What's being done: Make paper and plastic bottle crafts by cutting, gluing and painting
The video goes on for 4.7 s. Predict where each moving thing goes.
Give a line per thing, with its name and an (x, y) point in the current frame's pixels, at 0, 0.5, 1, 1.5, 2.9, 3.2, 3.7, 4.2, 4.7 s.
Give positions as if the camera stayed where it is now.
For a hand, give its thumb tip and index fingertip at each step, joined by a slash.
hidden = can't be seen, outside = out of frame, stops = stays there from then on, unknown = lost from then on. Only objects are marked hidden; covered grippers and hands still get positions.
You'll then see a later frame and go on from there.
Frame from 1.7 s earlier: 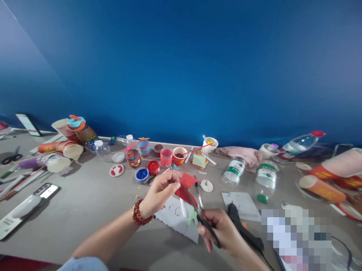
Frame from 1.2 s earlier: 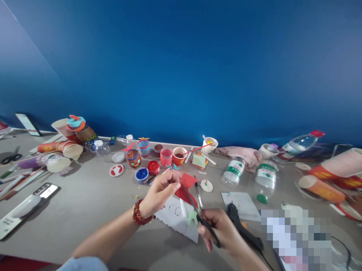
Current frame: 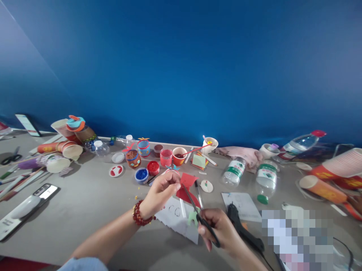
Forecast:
right hand: (195, 228)/(208, 232) (197, 227)/(207, 232) (195, 226)/(206, 231) (194, 226)/(204, 233) (193, 226)/(203, 232) (193, 227)/(204, 232) (195, 226)/(202, 233) (194, 227)/(199, 233) (193, 226)/(198, 232)

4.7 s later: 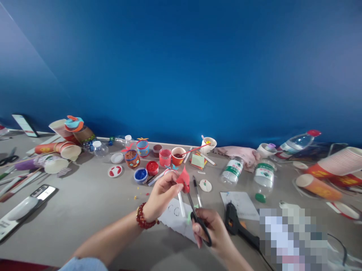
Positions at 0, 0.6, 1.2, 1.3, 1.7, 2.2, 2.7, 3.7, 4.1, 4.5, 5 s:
left hand: (182, 185)/(178, 187) (183, 186)/(180, 187) (184, 186)/(181, 187) (184, 186)/(180, 188) (184, 186)/(179, 189) (184, 187)/(181, 189) (182, 186)/(181, 187) (184, 189)/(185, 193) stops

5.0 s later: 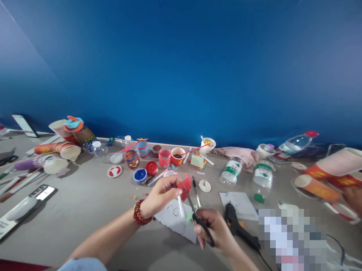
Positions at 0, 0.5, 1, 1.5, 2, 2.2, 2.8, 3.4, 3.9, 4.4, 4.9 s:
black-handled scissors: (195, 213) (195, 212) (195, 214) (196, 215) (197, 215) (197, 214) (197, 214) (197, 213) (197, 213) (208, 224) (199, 189)
small piece of red paper: (184, 184) (186, 185) (187, 188) (187, 193) (185, 194) (185, 194) (185, 194) (185, 192) (185, 191) (181, 185) (187, 200)
left hand: (184, 190)/(185, 194) (185, 189)/(185, 193) (183, 187)/(185, 191) (184, 188)/(184, 193) (184, 189)/(183, 193) (183, 189)/(183, 193) (185, 189)/(185, 193) (184, 188)/(183, 192) (182, 185)/(181, 190) (178, 184)/(176, 191) (182, 199)/(179, 203)
right hand: (193, 227)/(202, 230) (194, 226)/(201, 230) (193, 228)/(201, 231) (194, 228)/(202, 234) (194, 226)/(204, 232) (195, 226)/(204, 232) (193, 226)/(204, 230) (192, 225)/(204, 229) (196, 224)/(203, 229) (217, 243)/(211, 241) (189, 200)/(191, 194)

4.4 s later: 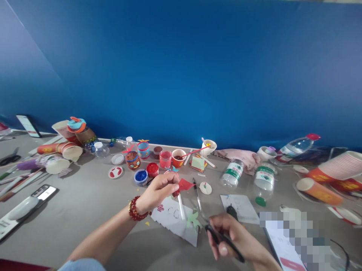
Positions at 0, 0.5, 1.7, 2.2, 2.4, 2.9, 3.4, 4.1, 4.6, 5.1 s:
black-handled scissors: (209, 227) (200, 191) (212, 191) (209, 192) (208, 192) (210, 206) (194, 224) (195, 223) (198, 221) (197, 221)
small piece of red paper: (182, 187) (187, 202) (187, 192) (186, 193) (185, 194) (180, 190) stops
left hand: (179, 185)/(177, 192) (183, 201)/(180, 205) (190, 195)/(187, 193) (185, 189)/(184, 192) (185, 188)/(183, 191) (181, 185)/(177, 188) (179, 182)/(176, 185) (179, 182)/(177, 182) (179, 183)/(178, 183) (180, 184)/(180, 184)
right hand: (218, 246)/(212, 243) (190, 202)/(192, 196) (191, 191)/(197, 187) (189, 193)/(194, 189) (189, 193)/(193, 189) (192, 212)/(195, 210) (191, 234)/(193, 241) (193, 235)/(194, 239) (197, 237)/(198, 240) (195, 234)/(198, 239)

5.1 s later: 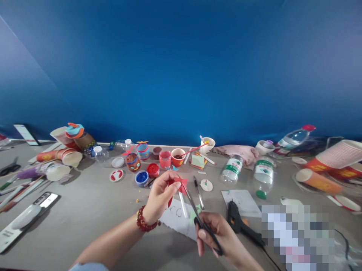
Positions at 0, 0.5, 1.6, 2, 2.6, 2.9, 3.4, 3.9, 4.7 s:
left hand: (180, 182)/(179, 183) (181, 183)/(182, 185) (182, 183)/(182, 187) stops
right hand: (196, 230)/(200, 235) (190, 229)/(199, 234) (188, 227)/(205, 233) (190, 228)/(206, 232) (189, 228)/(203, 233) (191, 228)/(200, 236) (196, 229)/(199, 235) (195, 227)/(200, 236) (194, 222)/(199, 232)

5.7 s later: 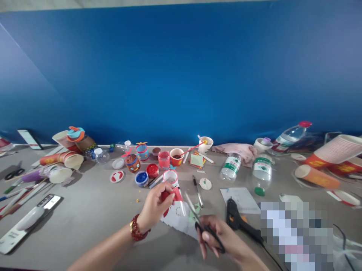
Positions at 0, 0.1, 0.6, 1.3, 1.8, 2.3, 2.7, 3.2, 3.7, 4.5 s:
black-handled scissors: (199, 222) (208, 204) (200, 185) (197, 186) (202, 183) (204, 183) (198, 192) (199, 216) stops
small piece of red paper: (167, 196) (168, 194) (171, 190) (182, 192) (183, 189) (184, 190) (180, 187) stops
left hand: (175, 194)/(173, 197) (177, 192)/(175, 195) (174, 190)/(173, 194) (180, 199)/(182, 201) (183, 194)/(183, 196) (183, 191)/(183, 196) (178, 186)/(178, 191) (176, 185)/(177, 188) stops
right hand: (199, 229)/(199, 234) (201, 214)/(201, 214) (193, 186)/(195, 184) (186, 196)/(189, 189) (187, 188)/(191, 186) (188, 189)/(192, 186) (191, 203)/(193, 202) (192, 231)/(204, 235) (191, 229)/(206, 234) (195, 225)/(210, 233)

